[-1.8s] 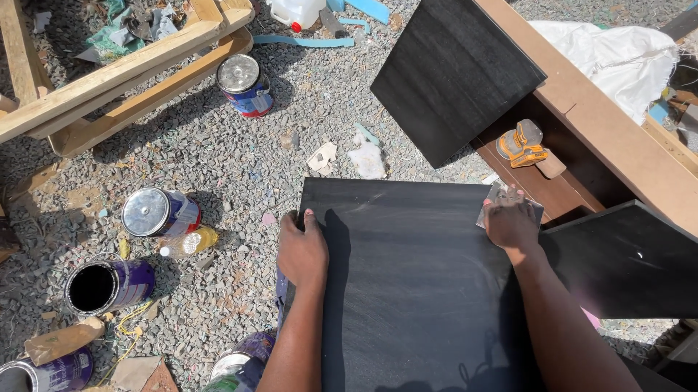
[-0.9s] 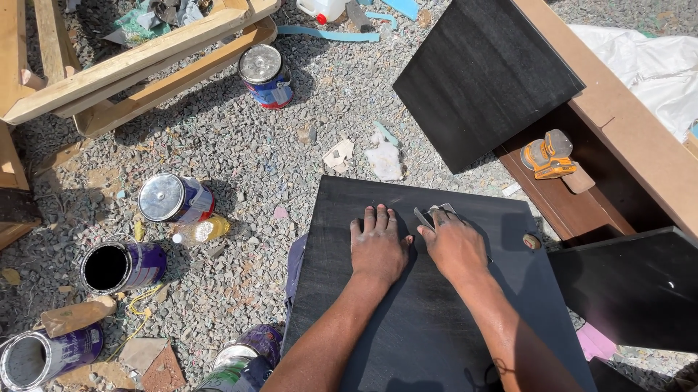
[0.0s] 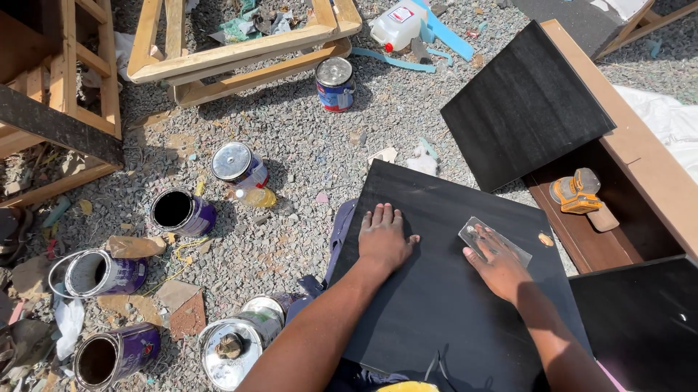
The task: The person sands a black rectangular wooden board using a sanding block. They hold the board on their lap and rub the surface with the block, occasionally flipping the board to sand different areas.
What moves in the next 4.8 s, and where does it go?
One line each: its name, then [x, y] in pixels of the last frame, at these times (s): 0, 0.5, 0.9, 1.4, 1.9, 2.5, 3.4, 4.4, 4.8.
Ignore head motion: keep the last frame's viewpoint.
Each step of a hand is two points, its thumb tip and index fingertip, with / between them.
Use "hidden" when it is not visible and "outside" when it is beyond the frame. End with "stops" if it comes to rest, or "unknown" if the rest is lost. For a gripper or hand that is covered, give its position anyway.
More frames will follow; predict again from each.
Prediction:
black rectangular wooden board: [458, 272] [466, 303] [467, 309] [463, 303] [463, 302] [457, 306] [437, 312] [441, 296] [460, 302]
grey sandpaper sanding block: [494, 244] [471, 279] [553, 288] [558, 297] [554, 295] [551, 292] [402, 305] [432, 351] [370, 324]
left hand: [418, 235]/[397, 211] [428, 276]/[403, 242] [431, 331]/[438, 297] [435, 293]/[431, 258] [423, 257]/[397, 224] [370, 260]/[362, 230] [326, 329]/[329, 297] [357, 266]/[349, 257] [361, 256]/[356, 269]
right hand: [460, 244]/[476, 239] [436, 283]/[454, 270] [534, 283]/[558, 279] [533, 283]/[554, 275] [529, 281]/[559, 274] [537, 277]/[563, 267] [368, 308]/[384, 286] [424, 367]/[418, 313] [348, 350]/[357, 296]

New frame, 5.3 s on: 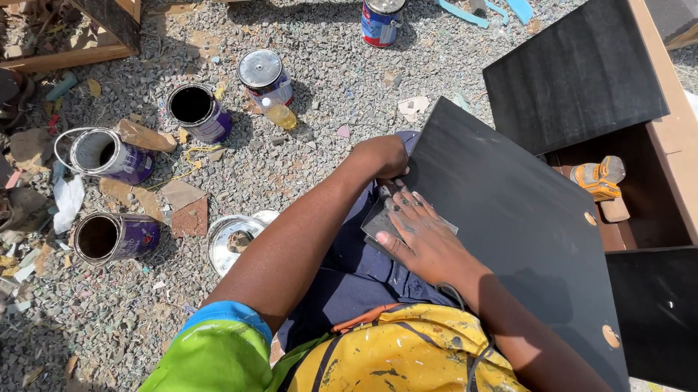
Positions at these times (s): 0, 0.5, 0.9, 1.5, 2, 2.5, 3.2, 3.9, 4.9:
black rectangular wooden board: [504, 223] [504, 221] [496, 217] [499, 216] [496, 218] [495, 217] [500, 224] [496, 224] [518, 222]
grey sandpaper sanding block: [406, 229] [442, 241] [433, 259] [440, 249] [467, 252] [483, 239] [510, 246] [511, 247] [564, 306]
left hand: [404, 171]/[397, 172] [427, 171]/[433, 175] [426, 183]/[424, 169] [426, 193]/[428, 173] [427, 195]/[423, 177] [424, 188]/[429, 166] [368, 252]/[389, 230] [397, 277]/[431, 262] [480, 243]/[465, 208]
right hand: [380, 242]/[391, 212] [415, 257]/[418, 213] [411, 293]/[415, 265] [442, 281]/[421, 262] [467, 290]/[478, 291] [479, 270]/[464, 254] [498, 269]/[494, 240] [498, 270]/[494, 236] [545, 312]/[554, 299]

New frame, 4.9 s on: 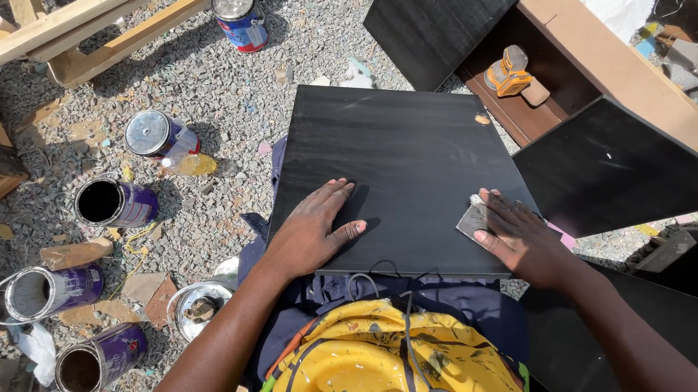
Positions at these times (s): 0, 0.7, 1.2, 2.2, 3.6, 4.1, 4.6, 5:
black rectangular wooden board: [398, 176] [409, 168] [413, 164] [421, 143] outside outside [500, 57] [409, 171]
grey sandpaper sanding block: [493, 223] [434, 205] [449, 206] [461, 158] outside outside [616, 28] [488, 224]
left hand: [368, 218]/[352, 186] [342, 199]/[318, 170] [368, 245]/[366, 203] [380, 176]/[386, 161] outside outside/[223, 41] outside [201, 106]/[249, 143]
right hand: [478, 238]/[485, 219] [414, 218]/[421, 196] [438, 243]/[435, 216] [451, 189]/[452, 172] outside outside [562, 84]/[614, 28] [461, 251]/[473, 246]

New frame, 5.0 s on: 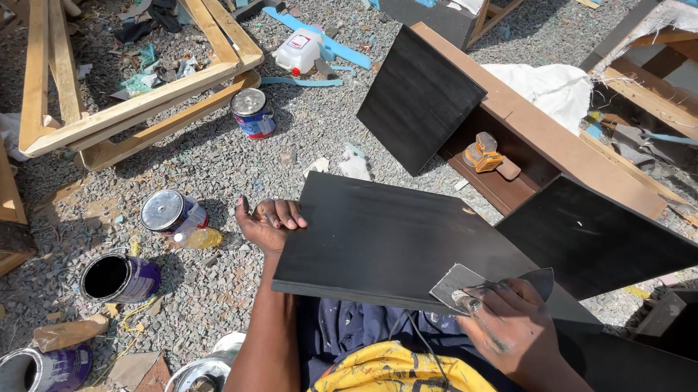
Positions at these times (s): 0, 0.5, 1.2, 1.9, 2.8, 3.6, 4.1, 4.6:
black rectangular wooden board: [409, 245] [403, 247] [403, 242] [410, 236] [420, 82] [396, 225] [446, 202] [451, 196]
grey sandpaper sanding block: [480, 290] [467, 296] [416, 279] [428, 277] hidden hidden [472, 207] [476, 202]
left hand: [240, 198]/[277, 226] [240, 199]/[275, 228] [246, 200]/[281, 228] [331, 231]/[327, 225] [470, 208]/[449, 118] [428, 286]/[459, 257] [348, 204]/[374, 202] [360, 200]/[384, 196]
right hand: [460, 315]/[470, 310] [449, 319]/[465, 323] [417, 315]/[403, 291] [436, 315]/[413, 290] [477, 56]/[493, 43] [490, 249]/[490, 247] [495, 185]/[495, 197] [496, 186]/[491, 193]

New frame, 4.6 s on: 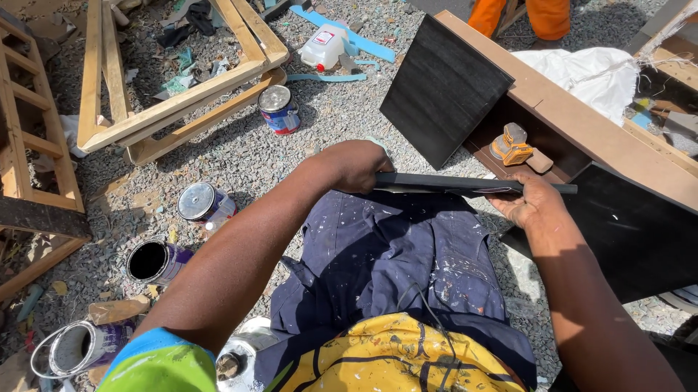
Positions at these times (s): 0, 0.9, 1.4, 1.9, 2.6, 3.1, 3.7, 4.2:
black rectangular wooden board: [458, 185] [410, 219] [406, 213] [408, 215] [408, 214] [409, 216] stops
grey sandpaper sanding block: [489, 193] [451, 243] [446, 239] [469, 239] [428, 250] [419, 251] [406, 249] [375, 260]
left hand: [362, 186]/[386, 184] [389, 300]/[406, 282] [378, 224]/[377, 232] [368, 178]/[377, 189] [361, 183]/[370, 191] [361, 185]/[372, 195] [363, 189]/[372, 199] [376, 200]/[376, 206]
right hand: [509, 176]/[505, 184] [436, 244]/[445, 232] [428, 247]/[440, 233] [448, 226]/[472, 215] [409, 249]/[413, 231] [395, 260]/[408, 238] [382, 266]/[395, 236] [348, 290]/[356, 260]

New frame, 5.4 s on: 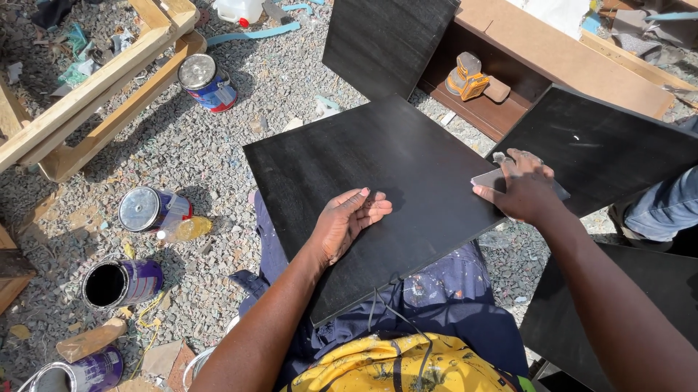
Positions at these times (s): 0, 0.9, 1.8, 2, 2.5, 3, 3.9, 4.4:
black rectangular wooden board: [384, 196] [373, 195] [372, 195] [375, 197] [370, 196] [376, 194] [372, 185] [379, 182]
grey sandpaper sanding block: [513, 185] [446, 216] [439, 211] [494, 190] [490, 192] [368, 245] [316, 270] [317, 242]
left hand: [367, 191]/[383, 195] [301, 167]/[321, 183] [270, 173]/[315, 180] [275, 169]/[322, 176] [242, 175]/[305, 174] [244, 174]/[305, 173] [254, 171]/[303, 168] [297, 157]/[293, 190]
right hand: [473, 183]/[502, 163] [420, 204]/[439, 185] [409, 202]/[429, 180] [464, 177]/[482, 158] [470, 187]/[461, 179] [334, 244]/[344, 210] [292, 291]/[297, 276] [299, 254]/[306, 231]

